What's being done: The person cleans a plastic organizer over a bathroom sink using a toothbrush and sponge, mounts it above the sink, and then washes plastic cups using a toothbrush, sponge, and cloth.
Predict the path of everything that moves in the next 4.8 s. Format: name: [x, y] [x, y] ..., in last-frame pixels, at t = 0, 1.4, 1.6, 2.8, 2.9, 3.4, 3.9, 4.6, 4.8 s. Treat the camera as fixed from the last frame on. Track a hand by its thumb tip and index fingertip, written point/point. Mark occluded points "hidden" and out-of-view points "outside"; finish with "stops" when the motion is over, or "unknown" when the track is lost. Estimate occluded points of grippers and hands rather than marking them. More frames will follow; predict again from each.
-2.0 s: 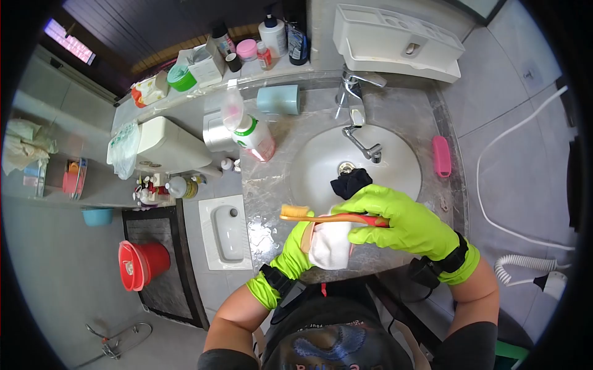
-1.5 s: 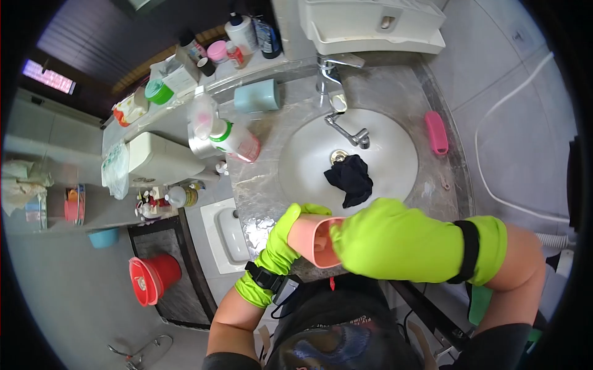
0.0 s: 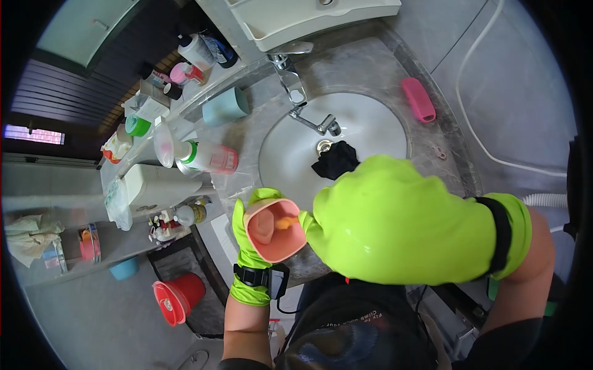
pink plastic cup: [275, 229] [287, 198] [285, 205] [251, 191] [256, 198] [268, 243] [271, 240] [288, 243] [292, 239]
orange and red toothbrush: [289, 221] hidden hidden [334, 192] [337, 186] [350, 173] [323, 155] [318, 184] [328, 268]
white cleaning wipe: [262, 226] hidden hidden hidden hidden [298, 144] [298, 144] [291, 181] [275, 241]
left hand: [235, 202]/[272, 196] [243, 185]/[272, 176] [237, 187]/[267, 176] [225, 192]/[224, 175] [206, 191]/[229, 173] [226, 200]/[274, 189] [236, 220]/[272, 210] [252, 224]/[281, 217] [266, 216]/[298, 210]
right hand: [349, 244]/[346, 232] [340, 193]/[339, 189] [332, 215]/[324, 210] [356, 196]/[344, 189] [360, 193]/[348, 186] [372, 183]/[361, 172] [342, 166]/[335, 152] [319, 186]/[297, 183] [316, 247]/[284, 243]

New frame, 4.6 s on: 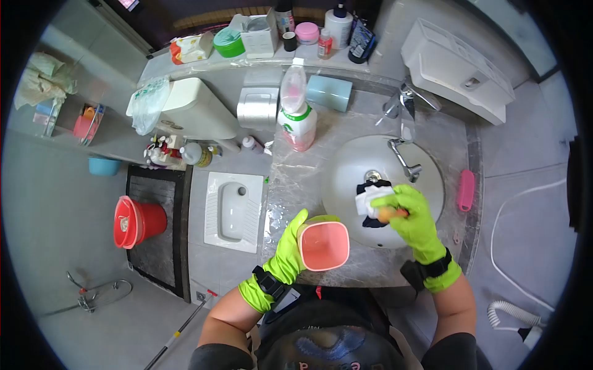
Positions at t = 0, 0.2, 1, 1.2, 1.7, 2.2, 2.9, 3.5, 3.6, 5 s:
pink plastic cup: [323, 245] [335, 245] [356, 239] [351, 227] [347, 220] [357, 210] [371, 220] [334, 217] [339, 219] [387, 174]
orange and red toothbrush: [393, 214] [391, 286] hidden hidden hidden hidden hidden [417, 237] [422, 238] [436, 206]
white cleaning wipe: [372, 199] [359, 246] [364, 238] [365, 236] [367, 226] hidden hidden [405, 211] [409, 212] [423, 220]
left hand: [297, 210]/[331, 220] [321, 211]/[354, 223] [322, 205]/[350, 207] [307, 196]/[343, 199] [310, 187]/[339, 184] [320, 178]/[344, 178] [327, 177]/[350, 175] [299, 171]/[340, 174] [302, 172]/[346, 178] [339, 113]/[334, 74]
right hand: [390, 215]/[379, 204] [383, 265]/[370, 251] [401, 248]/[400, 235] [396, 241]/[394, 225] [396, 242]/[394, 238] [401, 250]/[403, 243] [394, 240]/[387, 233] [432, 254]/[421, 240] [439, 254]/[426, 243] [433, 224]/[432, 222]

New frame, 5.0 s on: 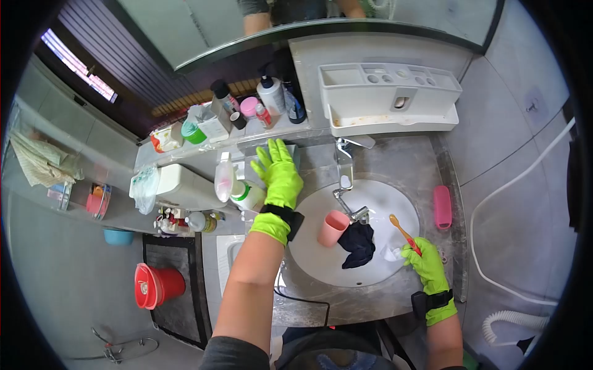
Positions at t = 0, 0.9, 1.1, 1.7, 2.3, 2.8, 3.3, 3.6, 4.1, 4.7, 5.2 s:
light blue plastic cup: [293, 155] [316, 277] [320, 278] [320, 283] [319, 288] [318, 282] [318, 284] [310, 279] [307, 280] [310, 273] [303, 262]
orange and red toothbrush: [406, 235] [397, 236] [410, 226] [448, 256] [345, 282] [346, 276] [348, 269] [349, 264] [338, 282] [356, 271] [367, 263]
white cleaning wipe: [393, 253] [381, 262] [377, 255] [351, 294] [348, 274] [351, 262] [355, 262] [324, 259] [310, 280] [329, 265] [341, 256]
left hand: [291, 175]/[277, 142] [328, 299]/[318, 249] [330, 299]/[322, 258] [324, 308]/[327, 267] [320, 315]/[334, 277] [320, 302]/[332, 277] [322, 309]/[337, 270] [310, 304]/[312, 258] [310, 304]/[316, 262] [313, 297]/[317, 256] [293, 274]/[293, 241]
right hand: [405, 253]/[405, 251] [402, 260]/[400, 247] [399, 262]/[395, 247] [375, 296]/[376, 280] [361, 290]/[350, 280] [356, 274]/[341, 265] [361, 295]/[346, 288] [378, 280]/[358, 264] [362, 295]/[346, 282] [345, 281]/[338, 275] [380, 270]/[374, 264]

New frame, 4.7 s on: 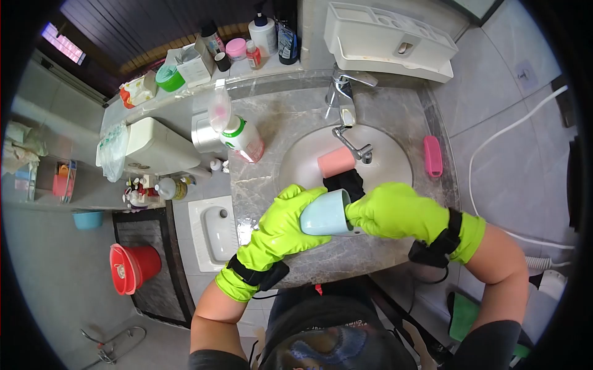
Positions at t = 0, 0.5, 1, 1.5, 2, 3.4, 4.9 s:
light blue plastic cup: [326, 214] [308, 206] [297, 218] [296, 223] [296, 225] [298, 213] [290, 233]
orange and red toothbrush: [361, 215] [365, 211] [356, 182] stops
pink scrub brush: [433, 156] [433, 156] [433, 156] [424, 151] [426, 155] [311, 192] [297, 210]
left hand: [327, 244]/[328, 196] [294, 224]/[295, 184] [309, 238]/[275, 209] [306, 238]/[278, 215] [304, 238]/[277, 218] [309, 228]/[281, 208] [293, 239]/[277, 222]
right hand: [362, 222]/[353, 216] [384, 213]/[377, 208] [417, 153]/[429, 131] [418, 163]/[425, 140] [422, 171]/[417, 156] [303, 215]/[301, 191] [294, 226]/[290, 203]

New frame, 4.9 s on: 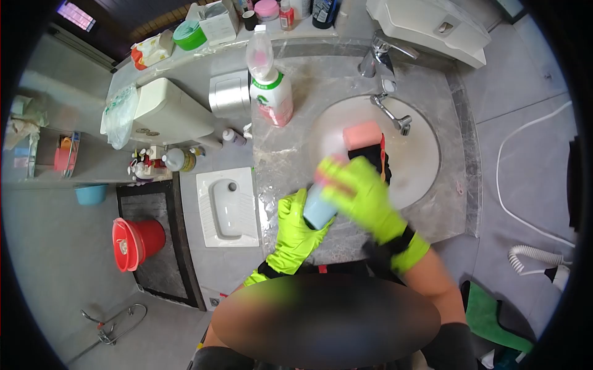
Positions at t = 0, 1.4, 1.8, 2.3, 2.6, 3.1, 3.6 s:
light blue plastic cup: [321, 204] [323, 205] [315, 188] stops
pink scrub brush: [334, 178] [359, 181] [317, 221] [341, 158] [312, 204] [321, 170] [343, 159]
left hand: [323, 211]/[307, 191] [317, 217]/[305, 195] [298, 203]/[291, 186] [323, 207]/[292, 181] stops
right hand: [329, 196]/[326, 169] [351, 192]/[353, 167] [315, 238]/[310, 207] [337, 168]/[336, 146] [318, 212]/[313, 196] [321, 172]/[317, 154] [335, 153]/[330, 134]

